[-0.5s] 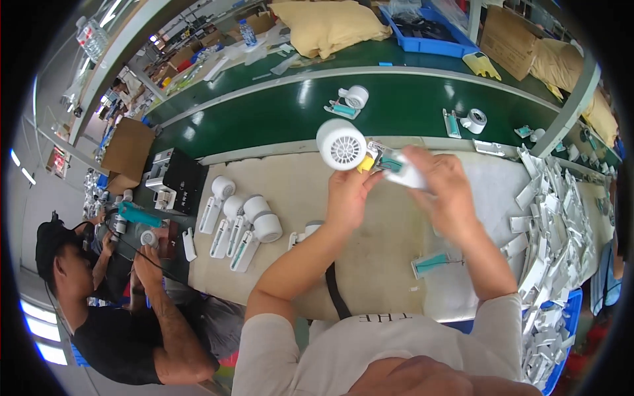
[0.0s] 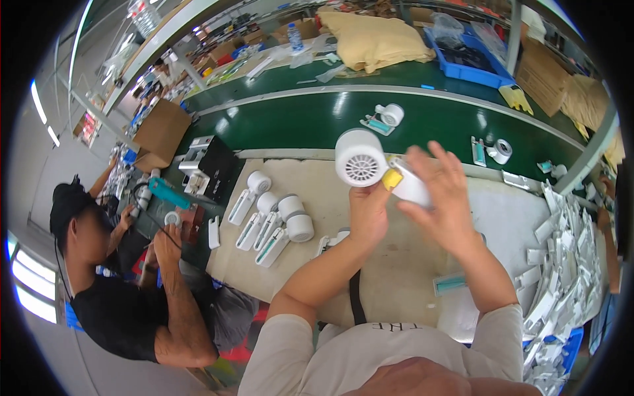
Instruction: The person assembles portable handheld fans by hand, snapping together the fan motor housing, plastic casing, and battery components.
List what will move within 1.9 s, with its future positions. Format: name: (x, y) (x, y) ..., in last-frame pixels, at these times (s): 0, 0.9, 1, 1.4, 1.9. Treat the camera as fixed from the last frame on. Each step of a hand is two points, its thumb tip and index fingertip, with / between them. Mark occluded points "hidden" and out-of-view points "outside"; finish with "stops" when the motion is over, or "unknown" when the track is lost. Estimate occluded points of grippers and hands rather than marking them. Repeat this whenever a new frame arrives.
white handheld fan with teal battery: (374, 166) (232, 178) (240, 192) (234, 195) (234, 195)
white plastic handle cover: (411, 186) (265, 207) (255, 208) (227, 213) (227, 213)
white fan with open casing and teal battery: (383, 119) (383, 119) (380, 120) (389, 135) (418, 214)
left hand: (393, 177)/(386, 154) (232, 190)/(227, 184) (236, 201)/(231, 195) (339, 157)/(343, 145) (401, 203)/(414, 200)
right hand: (418, 190)/(425, 153) (380, 123)/(389, 101) (381, 123)/(388, 102) (396, 137)/(399, 103) (468, 197)/(454, 185)

